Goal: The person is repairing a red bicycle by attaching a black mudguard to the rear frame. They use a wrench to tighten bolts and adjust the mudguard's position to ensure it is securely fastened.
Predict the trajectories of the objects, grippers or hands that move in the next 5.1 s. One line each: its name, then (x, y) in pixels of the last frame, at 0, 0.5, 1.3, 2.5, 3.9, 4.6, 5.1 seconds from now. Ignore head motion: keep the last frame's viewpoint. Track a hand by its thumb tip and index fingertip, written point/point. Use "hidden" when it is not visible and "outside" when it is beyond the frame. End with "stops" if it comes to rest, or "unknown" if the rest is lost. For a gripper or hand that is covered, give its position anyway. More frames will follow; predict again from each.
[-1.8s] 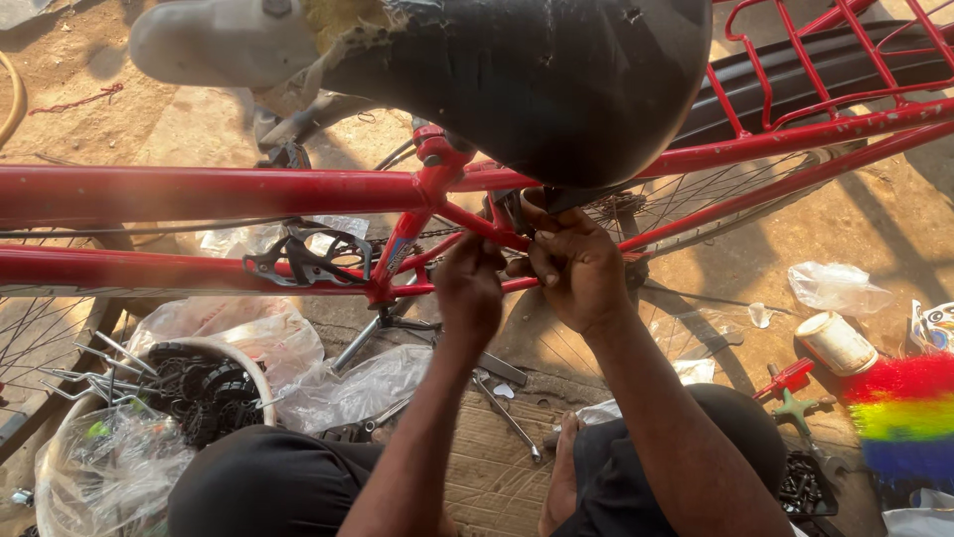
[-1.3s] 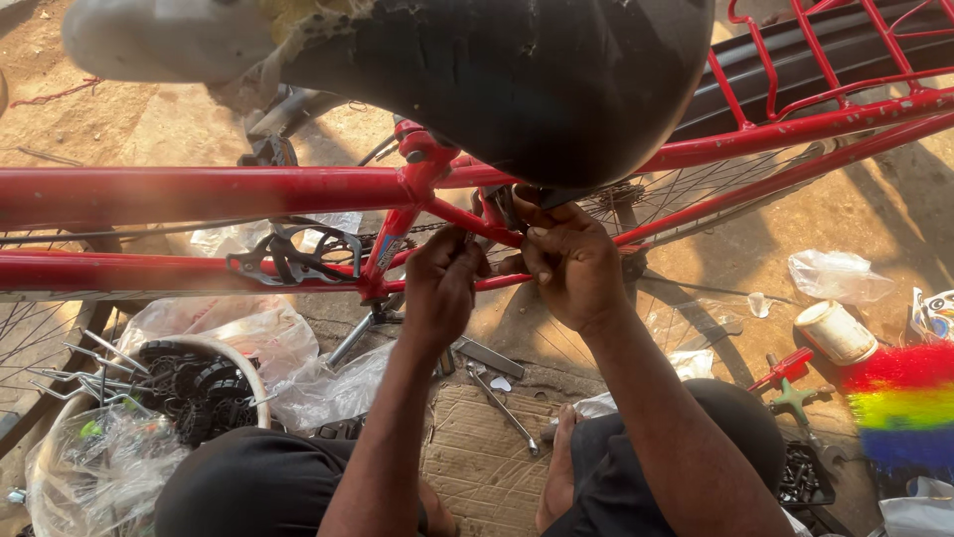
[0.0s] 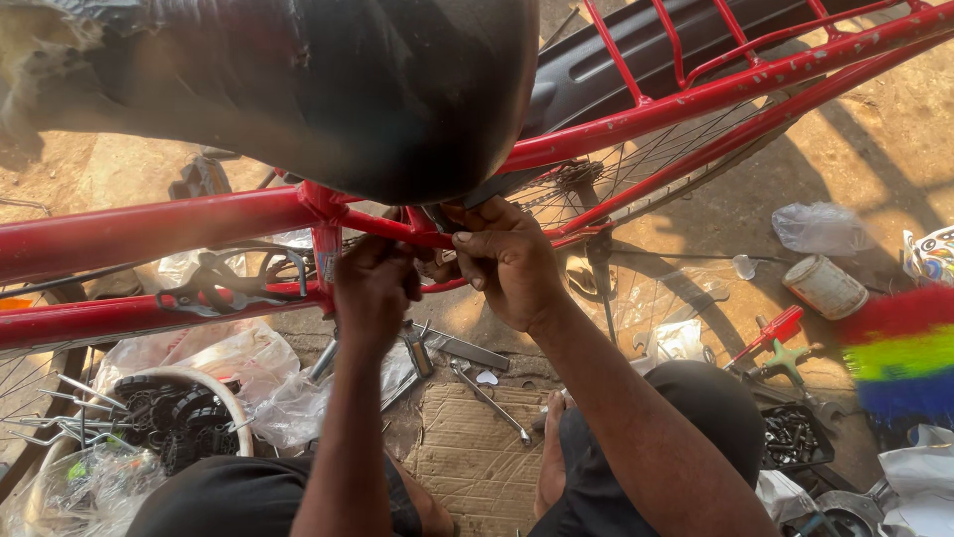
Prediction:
black mudguard: (656, 48) (646, 57) (663, 49) (668, 28) (671, 38) stops
left hand: (412, 247)/(428, 244) (415, 251)/(426, 252) (419, 252)/(419, 226) (404, 239)/(421, 244) (387, 247)/(403, 253) (394, 250)/(406, 235) (398, 243)/(416, 252)

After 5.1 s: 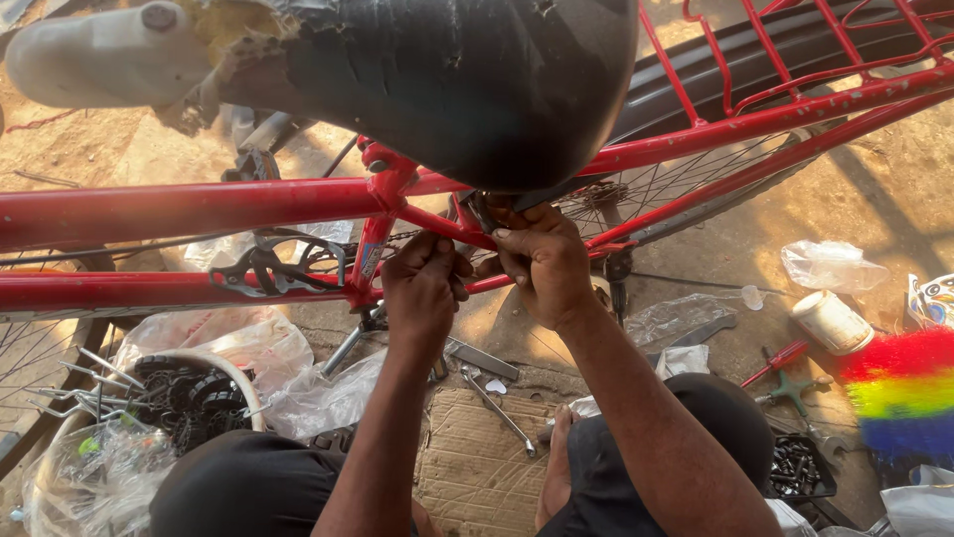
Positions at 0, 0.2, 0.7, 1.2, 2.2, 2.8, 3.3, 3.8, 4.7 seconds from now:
black mudguard: (727, 72) (731, 65) (720, 74) (709, 75) (750, 56) (726, 79) (712, 78) stops
left hand: (445, 241)/(461, 251) (461, 246)/(449, 216) (455, 255)/(457, 226) (422, 233)/(439, 239) (481, 249)/(455, 223) (436, 250)/(452, 246) (476, 270)/(490, 267) (435, 246)/(449, 239) (424, 237)/(433, 253)
right hand: (503, 229)/(487, 209) (502, 231)/(489, 210) (494, 237)/(486, 198) (488, 238)/(484, 200) (494, 240)/(485, 205) (484, 251)/(482, 206) (468, 249)/(475, 200) (458, 253)/(490, 189) (480, 250)/(473, 204)

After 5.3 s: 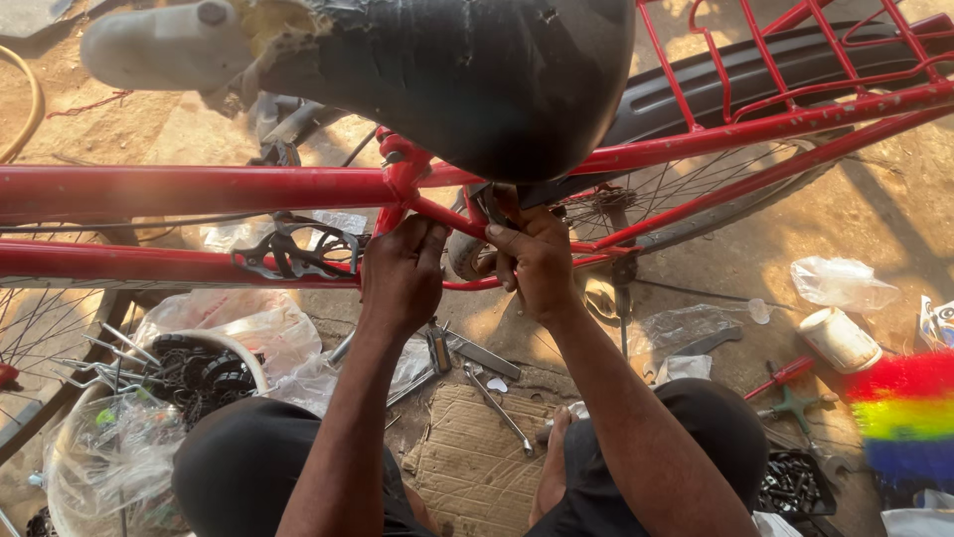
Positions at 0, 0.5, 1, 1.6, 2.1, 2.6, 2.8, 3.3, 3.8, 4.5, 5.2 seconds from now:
small metal wrench: hidden (459, 247) (468, 259) (476, 276) (483, 276) (537, 218) (601, 191) hidden hidden hidden hidden
black mudguard: (723, 82) (722, 85) (713, 100) (686, 99) (696, 92) (696, 92) (690, 73) (728, 90) (726, 90) (741, 85) (743, 94)
left hand: (441, 231)/(442, 239) (448, 237)/(448, 236) (452, 244)/(454, 240) (465, 298)/(461, 294) (475, 298)/(471, 293) (537, 242)/(502, 190) (552, 167)/(515, 140) (547, 168)/(532, 166) (559, 177)/(538, 178) (574, 180)/(529, 154) (556, 184)/(532, 166)
right hand: (490, 229)/(480, 214) (496, 229)/(483, 212) (498, 238)/(493, 202) (557, 202)/(539, 204) (480, 282)/(484, 249) (556, 250)/(545, 253) (579, 218)/(571, 207) (601, 155)/(586, 168) (589, 173)/(583, 178) stops

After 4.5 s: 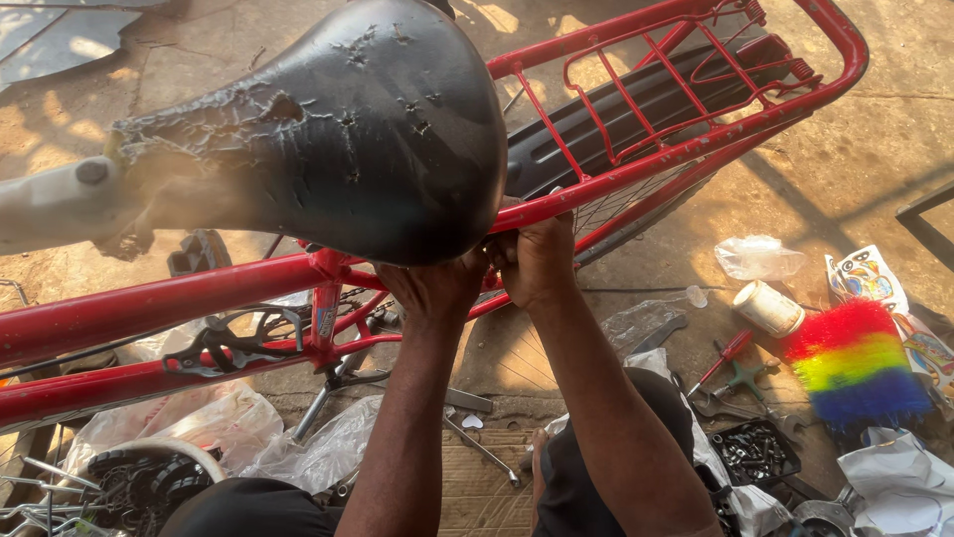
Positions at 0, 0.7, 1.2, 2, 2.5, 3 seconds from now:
small metal wrench: hidden hidden hidden hidden (543, 284) (534, 323)
black mudguard: (614, 116) (619, 123) (634, 125) (620, 133) (616, 148) (590, 192)
left hand: (492, 222)/(445, 205) (478, 225)/(451, 215) (473, 225)/(454, 222) (446, 219)/(433, 219) (416, 301)/(409, 282) unknown
right hand: (503, 207)/(500, 219) (500, 211)/(496, 222) (501, 214)/(505, 230) (500, 209)/(495, 216) (507, 250)/(508, 257) (475, 260)/(501, 245)

